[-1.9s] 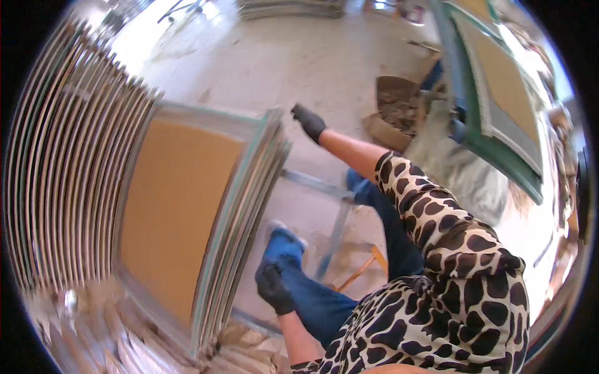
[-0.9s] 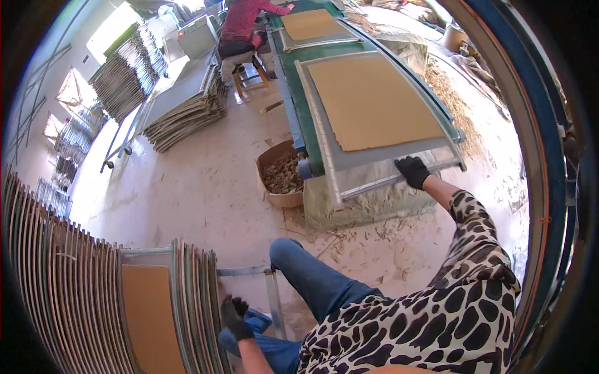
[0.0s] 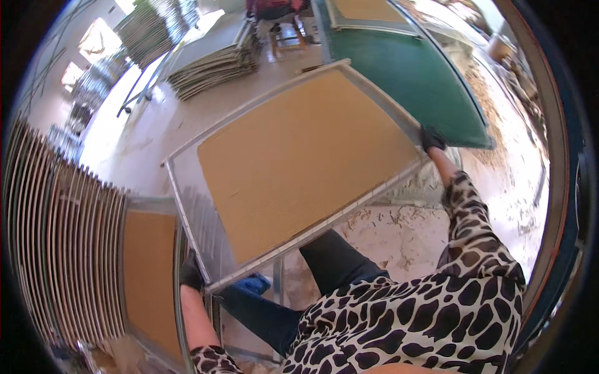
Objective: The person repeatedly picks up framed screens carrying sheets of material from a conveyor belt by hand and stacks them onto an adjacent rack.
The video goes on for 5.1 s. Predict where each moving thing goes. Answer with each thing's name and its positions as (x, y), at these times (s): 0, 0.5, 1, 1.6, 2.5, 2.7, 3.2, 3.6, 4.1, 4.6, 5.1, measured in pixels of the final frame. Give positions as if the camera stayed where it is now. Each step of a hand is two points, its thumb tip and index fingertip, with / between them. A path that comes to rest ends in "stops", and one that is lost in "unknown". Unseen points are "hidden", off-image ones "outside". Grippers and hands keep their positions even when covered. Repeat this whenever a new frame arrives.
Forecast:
metal-framed screen with tan sheet: (298, 164) (226, 192) (140, 284) (136, 294) (125, 233) stops
metal-framed screen with tan sheet: (367, 9) (367, 9) (367, 9) (367, 9) (367, 9) (367, 9) (367, 9) (367, 9) (367, 9) (417, 92) (345, 118)
left hand: (191, 252)/(198, 250) (176, 290)/(176, 285) (168, 370)/(170, 366) (171, 368)/(172, 366) (119, 324)/(109, 308) (131, 294)/(121, 274) (167, 251)/(153, 229) (186, 248)/(166, 226) (143, 145)/(111, 114) (294, 235)/(293, 224) (310, 224)/(322, 219)
right hand: (422, 129)/(424, 128) (402, 86)/(400, 76) (200, 133)/(207, 126) (184, 161)/(192, 158) (298, 212)/(289, 203) (306, 212)/(304, 205) (304, 210)/(299, 204) (304, 212)/(300, 208) (351, 178)/(348, 162) (415, 175)/(405, 161) (250, 174)/(238, 157)

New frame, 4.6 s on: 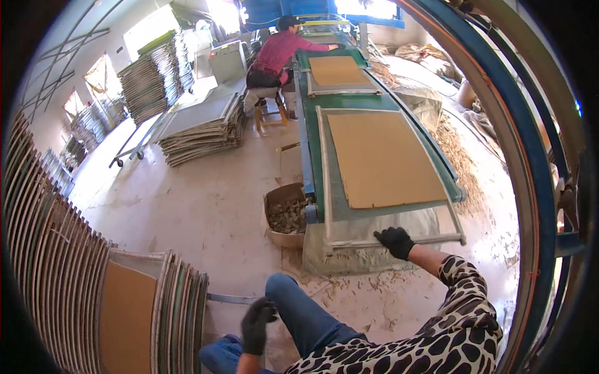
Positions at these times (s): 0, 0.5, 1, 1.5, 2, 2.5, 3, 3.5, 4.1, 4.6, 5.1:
metal-framed screen with tan sheet: (384, 164) (306, 203) (252, 239) (191, 273) (124, 341) (122, 349) (127, 320) stops
metal-framed screen with tan sheet: (338, 73) (338, 73) (338, 73) (338, 73) (338, 73) (338, 73) (338, 73) (338, 73) (338, 73) (373, 132) (358, 154)
left hand: (267, 311)/(267, 301) (282, 302)/(294, 297) (159, 323)/(162, 319) outside/(153, 371) outside outside outside outside (193, 342)/(197, 334) (207, 342)/(212, 338) (266, 294)/(273, 287)
right hand: (386, 245)/(375, 234) (227, 255)/(216, 239) (379, 199)/(381, 197) (333, 149)/(332, 148) (163, 212)/(171, 213) (154, 243)/(156, 234) (179, 225)/(176, 217) (203, 260)/(206, 260) (337, 224)/(337, 222) (393, 188)/(390, 182) (358, 227)/(343, 211)

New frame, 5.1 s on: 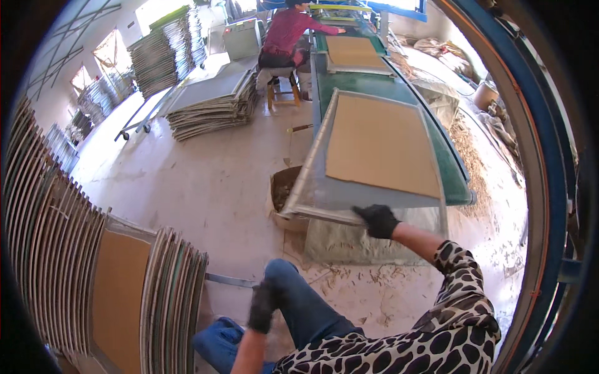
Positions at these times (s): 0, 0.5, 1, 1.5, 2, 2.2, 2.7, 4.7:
metal-framed screen with tan sheet: (379, 151) (306, 191) (258, 223) (188, 236) (120, 301) (117, 307) (122, 298) (112, 290)
left hand: (269, 288)/(276, 280) (233, 285)/(248, 288) (157, 295)/(155, 286) (136, 339)/(130, 332) outside outside outside (160, 227)/(155, 215)
right hand: (369, 226)/(356, 208) (231, 234)/(226, 220) (403, 197)/(404, 196) (351, 129)/(349, 119) (176, 174)/(180, 167) (164, 195)/(164, 188) (165, 205)/(168, 208) (175, 219)/(172, 208)

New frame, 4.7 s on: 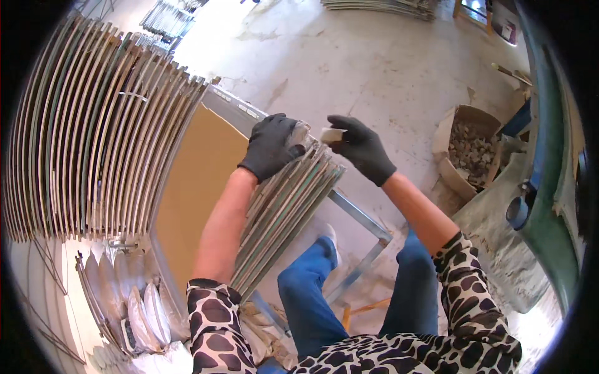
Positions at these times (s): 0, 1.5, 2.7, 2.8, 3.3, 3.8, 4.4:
metal-framed screen with tan sheet: hidden hidden (452, 203) (414, 199) (208, 222) (181, 229) (202, 190)
left hand: (299, 148)/(294, 124) (379, 323)/(386, 312) (252, 249)/(248, 232) (227, 261)/(225, 245) (172, 308)/(172, 299) (163, 308)/(166, 302) (245, 277)/(247, 272)
right hand: (334, 146)/(333, 121) (523, 323)/(533, 305) (566, 258)/(563, 249) (574, 240)/(572, 231) (452, 18)/(438, 14) (276, 72)/(287, 73) (284, 78)/(285, 82)

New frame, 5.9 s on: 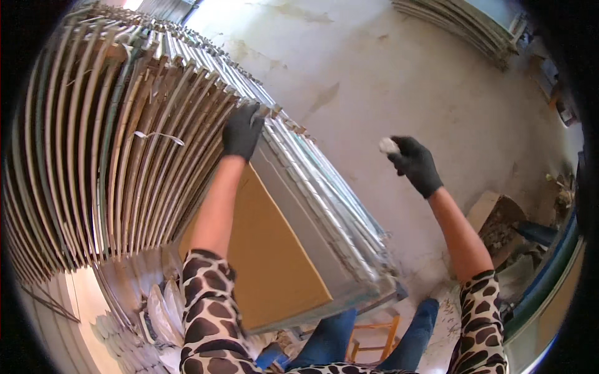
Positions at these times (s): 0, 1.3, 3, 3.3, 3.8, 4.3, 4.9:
metal-framed screen with tan sheet: hidden hidden (532, 330) (508, 351) (342, 299) (236, 272) (245, 266)
left hand: (265, 120)/(262, 106) (319, 179)/(320, 155) (383, 287)/(388, 284) (314, 328)/(318, 315) (235, 314)/(241, 307) (211, 309)/(214, 304) (222, 306)/(220, 302)
right hand: (395, 156)/(396, 141) (462, 373)/(458, 369) (523, 329)/(521, 329) unknown

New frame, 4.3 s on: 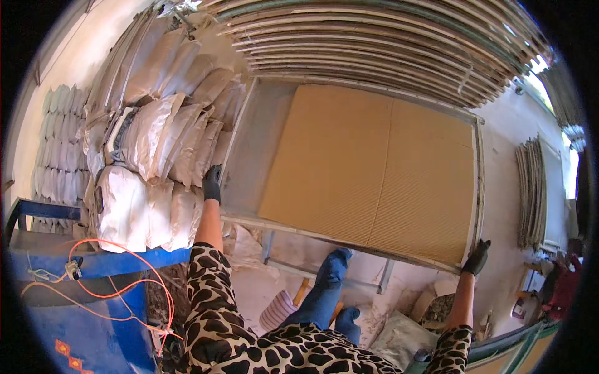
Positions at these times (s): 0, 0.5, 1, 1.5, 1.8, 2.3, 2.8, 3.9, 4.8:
metal-framed screen with tan sheet: (356, 166) (352, 168) (410, 188) (410, 188) (410, 188) (410, 188) (410, 188) (410, 188) hidden
metal-framed screen with tan sheet: (496, 363) (496, 363) (496, 363) (496, 363) (496, 363) outside (459, 365) (483, 326) (374, 160)
left hand: (216, 168)/(222, 166) (222, 173)/(222, 168) (213, 194)/(212, 193) (330, 237)/(326, 237) (387, 276)/(381, 269) (400, 349)/(402, 345) (402, 363)/(399, 362) (444, 267)/(446, 265) (223, 158)/(236, 155)
right hand: (488, 240)/(478, 239) (467, 253)/(471, 248) (459, 268)/(462, 264) (390, 365)/(387, 363) outside outside (456, 346)/(456, 334) outside (506, 245)/(494, 255)

